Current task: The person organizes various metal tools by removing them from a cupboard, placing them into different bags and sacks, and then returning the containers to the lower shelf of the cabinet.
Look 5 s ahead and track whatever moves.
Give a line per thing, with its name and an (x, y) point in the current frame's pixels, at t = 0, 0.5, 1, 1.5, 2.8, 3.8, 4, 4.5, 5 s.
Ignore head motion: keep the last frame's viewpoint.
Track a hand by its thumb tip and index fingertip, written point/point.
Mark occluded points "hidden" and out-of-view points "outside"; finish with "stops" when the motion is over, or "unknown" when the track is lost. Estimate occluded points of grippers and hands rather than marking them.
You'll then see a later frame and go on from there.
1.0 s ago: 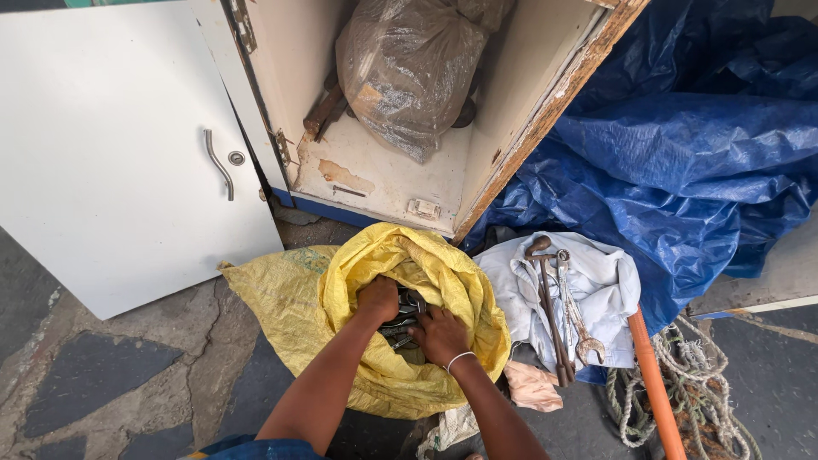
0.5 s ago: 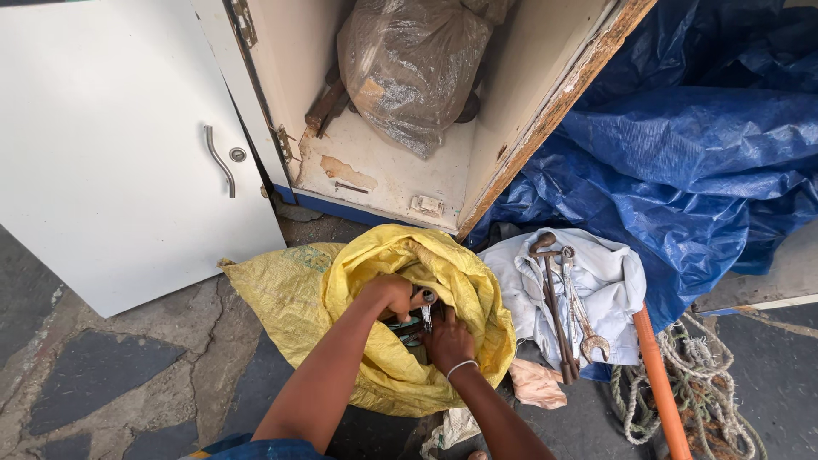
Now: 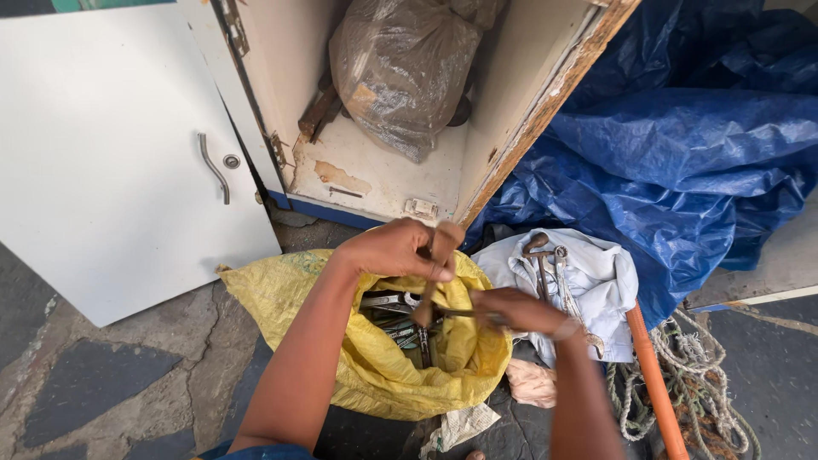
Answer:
rusty brown ring spanner: (435, 272) (493, 260) (572, 276) (559, 288) hidden hidden hidden hidden (581, 322)
slim dark spanner: (470, 313) (550, 276) (546, 282) stops
silver open-ended wrench: (422, 332) (422, 332) (422, 332) (422, 332) (562, 271) hidden hidden hidden (594, 370)
long silver ring spanner: hidden hidden hidden hidden (430, 288) (546, 285) (576, 303) (573, 331) (595, 370)
bunch of metal hand tools: hidden hidden hidden hidden hidden hidden hidden (394, 301) (411, 309)
left hand: (444, 287)/(443, 279) (501, 246)/(501, 244) (460, 298)/(443, 308) (392, 313)/(394, 296) (452, 292)/(445, 285) (477, 267)/(464, 279) (417, 308)/(417, 312) (413, 341)/(408, 310) (405, 331)/(406, 321)
right hand: (479, 295)/(473, 316) (539, 284)/(533, 269) (581, 271)/(564, 289) (541, 296)/(569, 286) (559, 258)/(546, 282) (523, 279)/(525, 281) (557, 290)/(566, 286) (534, 292)/(552, 283) (438, 310)/(442, 300)

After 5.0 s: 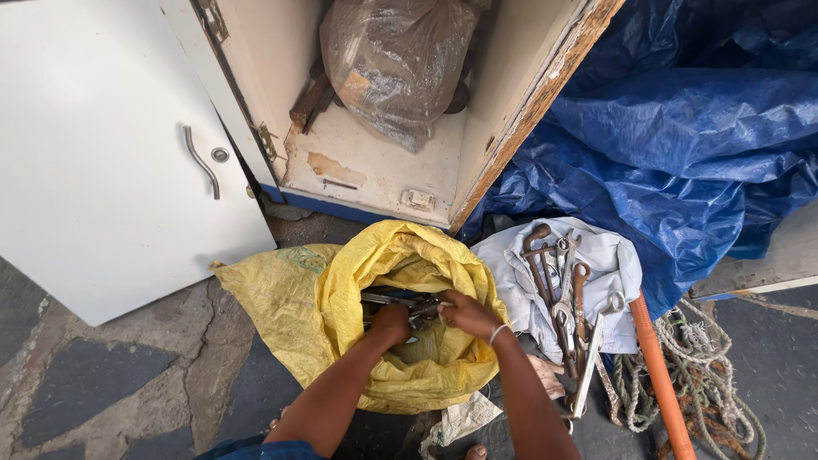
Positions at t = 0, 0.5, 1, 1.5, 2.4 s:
bunch of metal hand tools: (409, 305) (434, 311) (446, 254) (480, 275) (547, 276)
yellow woven sack: (380, 319) (380, 317) (393, 308) (390, 311) (398, 326)
left hand: (403, 327)/(404, 317) (440, 344)/(432, 331) (478, 261)/(473, 259) (511, 301)/(501, 274) (440, 417)/(425, 411)
right hand: (435, 307)/(440, 296) (478, 297)/(449, 293) (422, 319)/(429, 279) (451, 285)/(452, 274) (580, 256)/(558, 278)

